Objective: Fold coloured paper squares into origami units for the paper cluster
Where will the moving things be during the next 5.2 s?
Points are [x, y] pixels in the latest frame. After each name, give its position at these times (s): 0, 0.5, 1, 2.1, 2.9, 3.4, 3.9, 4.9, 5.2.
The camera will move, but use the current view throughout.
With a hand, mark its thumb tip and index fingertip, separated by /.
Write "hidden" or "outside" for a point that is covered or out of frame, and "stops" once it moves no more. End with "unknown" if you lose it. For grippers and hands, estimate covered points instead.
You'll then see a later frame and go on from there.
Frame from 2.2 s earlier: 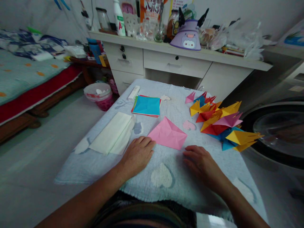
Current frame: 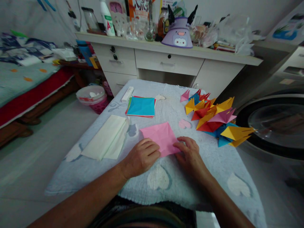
left hand: [159, 154]/[158, 157] [159, 156]/[160, 156] [156, 152]/[157, 153] [151, 144]/[148, 148] [151, 143]/[148, 146] [151, 143]/[150, 138] [157, 154]/[161, 151] [160, 166]/[165, 151] [156, 169]/[160, 153]
right hand: [179, 152]/[173, 146] [178, 152]/[176, 153] [178, 152]/[176, 153] [176, 149]/[176, 152] [175, 149]/[176, 152] [176, 149]/[177, 152] [176, 148]/[177, 151] [172, 163]/[164, 155] [166, 166]/[162, 152]

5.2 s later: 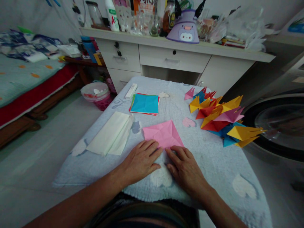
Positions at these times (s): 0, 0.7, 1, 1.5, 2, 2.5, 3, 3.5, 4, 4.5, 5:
left hand: [159, 166]/[163, 151] [149, 160]/[148, 152] [155, 160]/[157, 152] [153, 160]/[155, 152] [152, 160]/[155, 152] [146, 131]/[150, 124] [146, 134]/[152, 129] [145, 149]/[153, 141] [148, 150]/[155, 145] [153, 152]/[154, 154] [153, 152]/[154, 154]
right hand: [169, 164]/[165, 150] [161, 166]/[159, 149] [160, 167]/[159, 148] [175, 166]/[173, 151] [189, 164]/[186, 152] [168, 148]/[165, 134] [176, 145]/[169, 146] [182, 152]/[176, 145] [177, 153]/[172, 150] [177, 154]/[173, 154] [177, 153]/[173, 154]

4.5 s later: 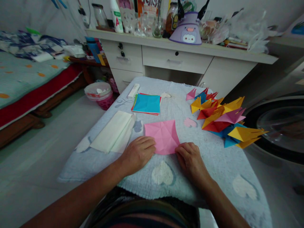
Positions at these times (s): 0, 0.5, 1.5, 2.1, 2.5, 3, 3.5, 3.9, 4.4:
left hand: [154, 151]/[155, 153] [155, 150]/[155, 153] [153, 149]/[156, 141] [156, 146]/[152, 149] [155, 144]/[151, 147] [154, 144]/[151, 146] [154, 144]/[150, 146] [155, 144]/[153, 141] [162, 156]/[166, 150]
right hand: [178, 153]/[174, 153] [178, 152]/[173, 153] [180, 150]/[178, 152] [181, 148]/[180, 150] stops

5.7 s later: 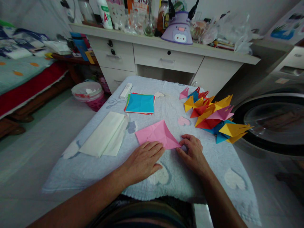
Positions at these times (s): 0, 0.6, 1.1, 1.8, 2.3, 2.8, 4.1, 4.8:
pink paper square: [157, 137] [156, 136] [156, 136] [156, 137] [157, 138] [157, 138] [159, 131] [160, 140]
left hand: [162, 166]/[166, 151] [161, 166]/[166, 151] [154, 167]/[160, 151] [140, 167]/[145, 154] [139, 165]/[145, 155] [140, 162]/[144, 156] unknown
right hand: [178, 148]/[178, 147] [178, 150]/[172, 145] [167, 155]/[161, 149] [159, 169]/[157, 151] [178, 165]/[176, 151] [185, 154]/[183, 151] [168, 148]/[160, 138] [181, 148]/[176, 147]

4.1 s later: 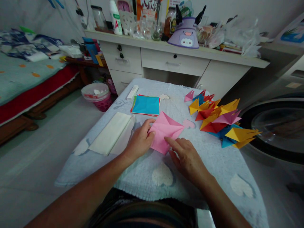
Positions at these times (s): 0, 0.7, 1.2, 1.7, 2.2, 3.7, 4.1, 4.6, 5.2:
pink paper square: [164, 132] [164, 141] [164, 141] stops
right hand: [173, 150]/[165, 140] [186, 151]/[181, 150] [185, 151]/[182, 151] [182, 151]/[178, 151] [182, 152]/[180, 153] [179, 150]/[180, 153] [180, 149]/[181, 153] [184, 148]/[185, 150] [173, 149]/[177, 134]

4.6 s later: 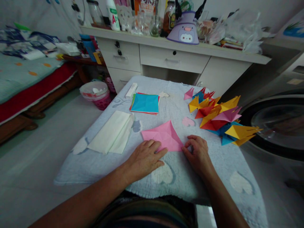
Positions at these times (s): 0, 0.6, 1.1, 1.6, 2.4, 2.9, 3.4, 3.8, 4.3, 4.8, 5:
pink paper square: [163, 138] [162, 137] [162, 138] [162, 138] [163, 139] [164, 138] [163, 135] [161, 127] [164, 126] stops
left hand: [161, 162]/[167, 151] [162, 165]/[167, 151] [153, 169]/[158, 152] [150, 166]/[155, 152] [144, 163]/[149, 153] [148, 132]/[153, 128] [152, 130]/[156, 130] [152, 125]/[154, 125] [152, 123]/[154, 121] [151, 123]/[151, 121] [151, 122]/[152, 121]
right hand: [184, 146]/[185, 147] [172, 147]/[177, 132] [167, 147]/[178, 131] [169, 147]/[181, 129] [188, 147]/[193, 131] [185, 133]/[183, 127] [179, 134]/[176, 133] [173, 140]/[169, 130] [175, 140]/[171, 140] [180, 140]/[174, 138] [180, 139]/[175, 138]

